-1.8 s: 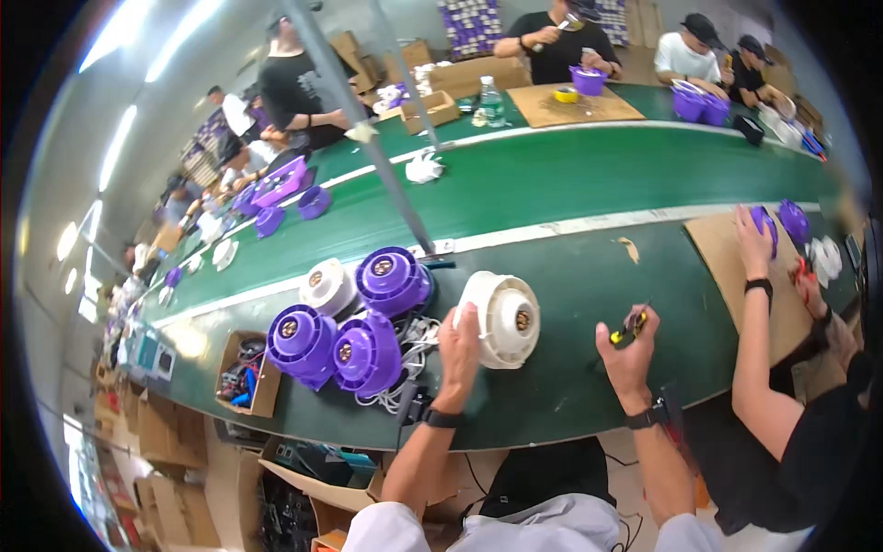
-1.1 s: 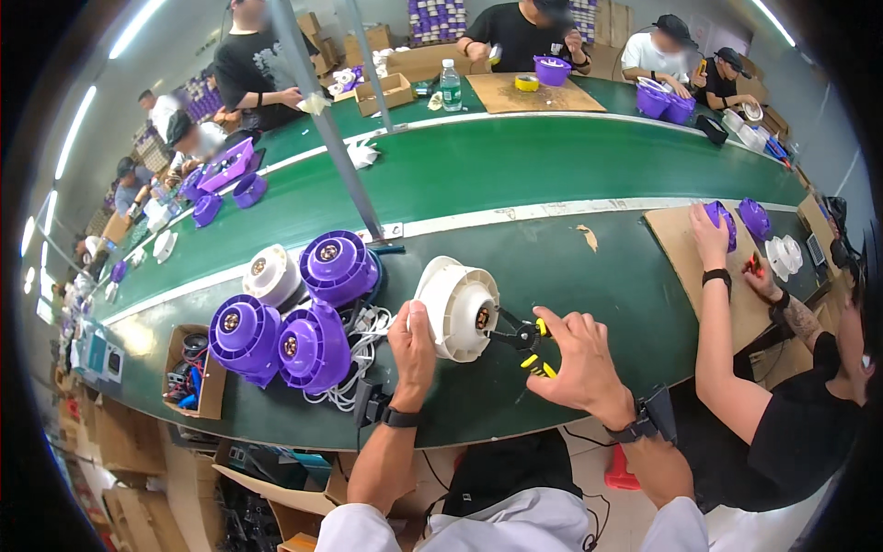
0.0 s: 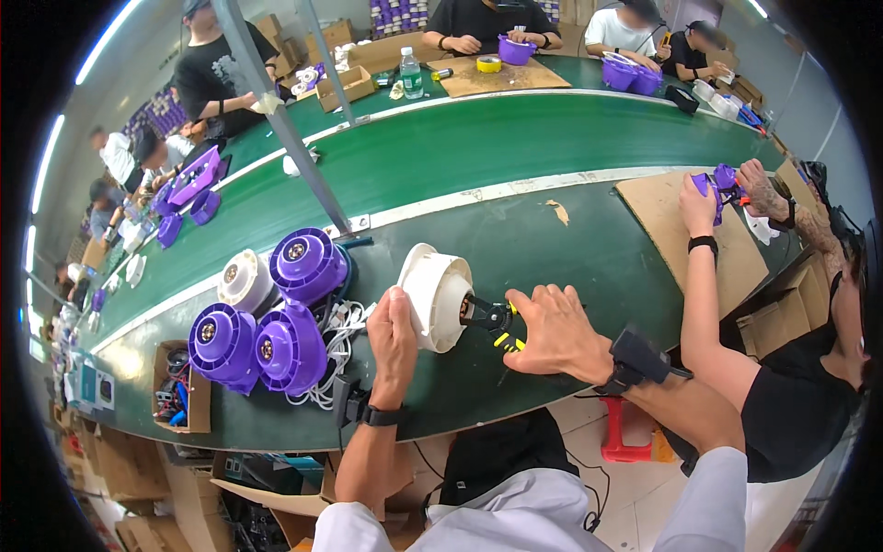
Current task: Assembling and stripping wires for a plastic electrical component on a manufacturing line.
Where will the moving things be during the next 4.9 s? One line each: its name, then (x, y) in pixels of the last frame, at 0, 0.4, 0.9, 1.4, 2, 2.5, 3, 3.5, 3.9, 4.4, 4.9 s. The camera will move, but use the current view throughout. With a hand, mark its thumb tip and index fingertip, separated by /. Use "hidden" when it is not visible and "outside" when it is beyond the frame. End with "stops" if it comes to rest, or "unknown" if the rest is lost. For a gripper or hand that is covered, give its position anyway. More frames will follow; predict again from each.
white round plastic motor housing: (436, 297) (438, 306) (446, 286) (461, 286) (476, 291) (452, 297) (459, 299) (478, 292) (475, 281) (468, 292) (459, 294)
black and yellow pliers: (502, 320) (501, 325) (510, 334) (523, 333) (536, 333) (514, 324) (511, 337) (527, 341) (528, 317) (522, 331) (518, 341)
left hand: (394, 290)/(413, 302) (402, 264)/(415, 293) (463, 329)/(425, 295) (479, 288)/(438, 263) (488, 297)/(461, 269) (481, 283)/(454, 265) (463, 315)/(430, 274) (480, 314)/(441, 269) (482, 289)/(441, 244) (468, 292)/(443, 257) (446, 303)/(420, 281)
right hand: (516, 352)/(518, 300) (521, 348)/(522, 301) (509, 360)/(511, 336) (536, 343)/(541, 299) (536, 363)/(544, 318) (526, 351)/(534, 309) (512, 370)/(522, 331) (522, 364)/(534, 333) (534, 342)/(547, 310) (529, 357)/(538, 319) (524, 373)/(532, 328)

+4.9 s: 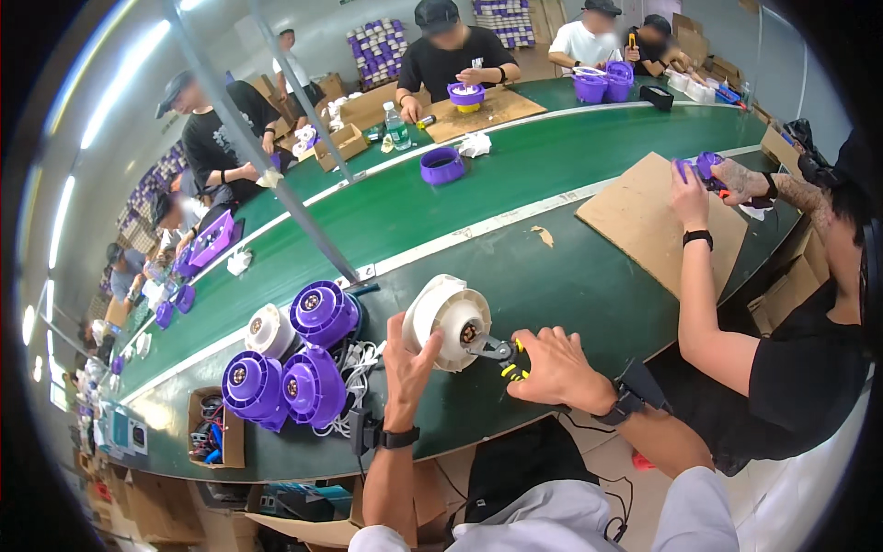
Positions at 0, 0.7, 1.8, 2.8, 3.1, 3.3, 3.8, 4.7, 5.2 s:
white round plastic motor housing: (450, 322) (456, 326) (461, 316) (477, 300) (466, 314) (468, 307) (449, 330) (457, 322) (457, 329)
black and yellow pliers: (510, 356) (515, 361) (517, 343) (528, 338) (520, 334) (522, 329) (507, 345) (536, 333) (534, 342)
left hand: (439, 330)/(415, 315) (458, 350)/(423, 328) (465, 325)/(438, 305) (478, 330)/(441, 298) (475, 295)/(441, 273) (475, 302)/(442, 285) (462, 298)/(445, 301) (452, 326)/(423, 303) (448, 336)/(423, 321)
right hand: (519, 383)/(523, 342) (517, 385)/(526, 362) (524, 370)/(535, 342) (531, 365)/(546, 342) (533, 355)/(542, 323) (538, 348)/(544, 321) (524, 362)/(529, 328) (529, 362)/(528, 322) (518, 364)/(538, 324)

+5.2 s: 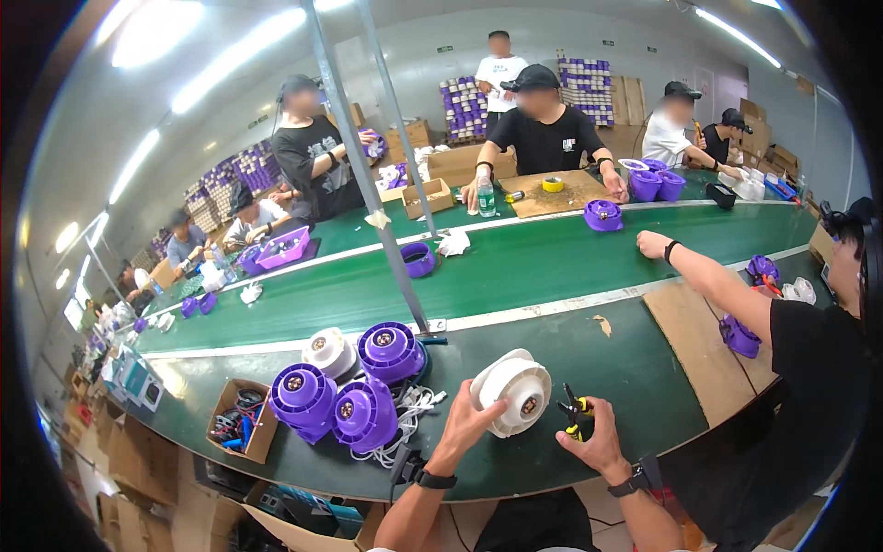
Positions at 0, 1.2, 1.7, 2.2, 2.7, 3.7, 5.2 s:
white round plastic motor housing: (513, 393) (506, 389) (506, 389) (518, 386) (518, 382) (532, 380) (533, 379)
left hand: (506, 398)/(483, 380) (496, 389)/(484, 380) (503, 398)/(485, 386) (523, 405)/(496, 392) (526, 391)/(497, 381) (540, 391)/(510, 370) (533, 395)/(511, 366)
right hand: (560, 434)/(585, 401) (566, 435)/(575, 395) (564, 444)/(575, 406) (567, 444)/(576, 404) (569, 436)/(575, 395) (578, 436)/(590, 396) (572, 441)/(586, 403)

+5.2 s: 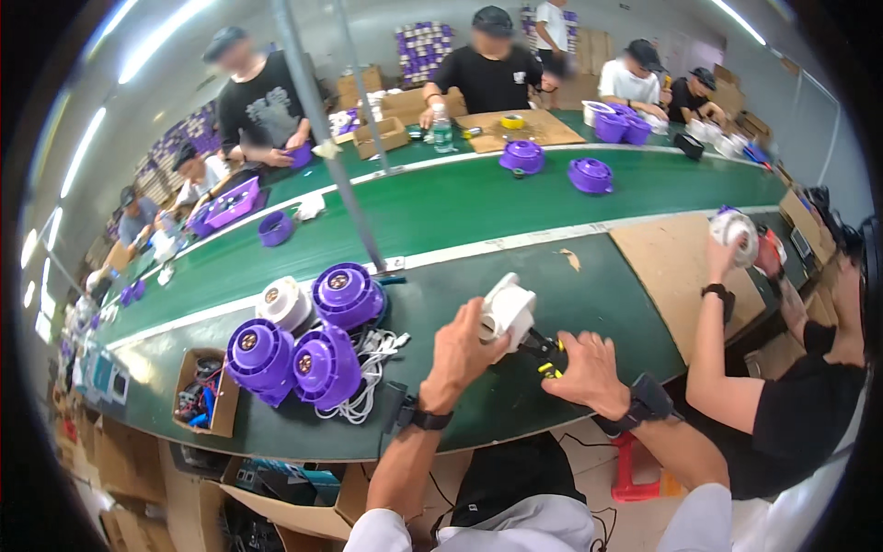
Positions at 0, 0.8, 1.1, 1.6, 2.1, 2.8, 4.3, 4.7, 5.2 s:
black and yellow pliers: (550, 355) (556, 348) (563, 345) (561, 346) (566, 363) (574, 389) (568, 373) (611, 325) (571, 361)
left hand: (507, 331)/(482, 300) (500, 313)/(478, 312) (509, 314)/(486, 306) (517, 318)/(490, 308) (521, 322)/(493, 312) (503, 320)/(478, 311) (490, 311)/(464, 305) (487, 317)/(457, 303) (489, 318)/(466, 302)
right hand: (551, 380)/(562, 339) (567, 369)/(574, 331) (574, 368)/(584, 333) (579, 367)/(587, 338) (566, 389)/(580, 370) (571, 414)/(576, 407) (569, 396)/(578, 366) (584, 336)/(606, 322) (558, 384)/(576, 343)

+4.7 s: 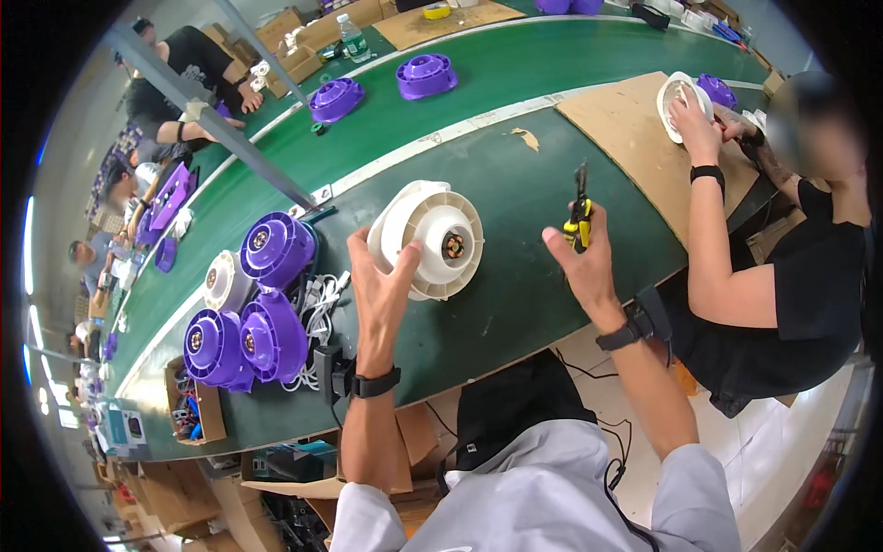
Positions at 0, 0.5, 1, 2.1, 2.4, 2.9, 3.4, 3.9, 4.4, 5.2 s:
white round plastic motor housing: (429, 240) (427, 243) (435, 247) (448, 235) (441, 242) (444, 245) (452, 225) (448, 222) (423, 229) (427, 231)
black and yellow pliers: (579, 215) (536, 266) (517, 257) (518, 273) (514, 258) (515, 265) (519, 268) (509, 268) (482, 260) (486, 250)
left hand: (413, 238)/(380, 228) (414, 240)/(388, 224) (427, 236)/(400, 221) (461, 259)/(416, 228) (453, 225)/(404, 215) (464, 224)/(422, 217) (458, 243)/(420, 227) (448, 230)/(403, 213) (404, 230)/(385, 235) (414, 229)/(387, 234)
right hand: (546, 235)/(573, 211) (525, 297)/(539, 242) (537, 283)/(528, 222) (529, 302)/(541, 262) (533, 285)/(538, 246) (537, 284)/(541, 246) (531, 298)/(549, 263) (523, 295)/(540, 263) (506, 283)/(516, 245) (519, 273)/(517, 237)

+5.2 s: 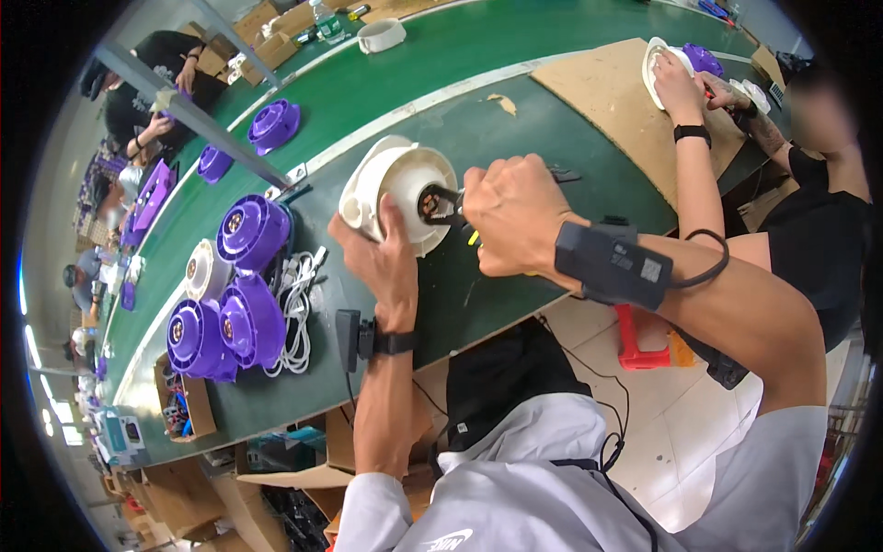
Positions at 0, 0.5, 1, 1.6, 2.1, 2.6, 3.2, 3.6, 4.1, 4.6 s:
white round plastic motor housing: (400, 195) (414, 188) (395, 190) (400, 190) (401, 192) (402, 189) (401, 187) (398, 189) (387, 188) (373, 198)
black and yellow pliers: (464, 210) (483, 231) (496, 219) (474, 213) (476, 212) (477, 213) (475, 213) (473, 209) (492, 214) (555, 191)
left hand: (386, 192)/(360, 201) (390, 192)/(363, 199) (382, 197)/(353, 199) (396, 200)/(365, 200) (400, 201)/(368, 196) (402, 203)/(376, 198) (404, 203)/(377, 199) (396, 202)/(370, 197) (389, 203)/(365, 202) (356, 208)/(347, 206)
right hand: (500, 232)/(496, 194) (505, 256)/(526, 237) (516, 248)/(532, 209) (491, 239)/(510, 209) (494, 235)/(510, 204) (495, 239)/(515, 208) (504, 237)/(515, 210) (496, 233)/(510, 205) (505, 233)/(517, 196) (521, 197)/(561, 167)

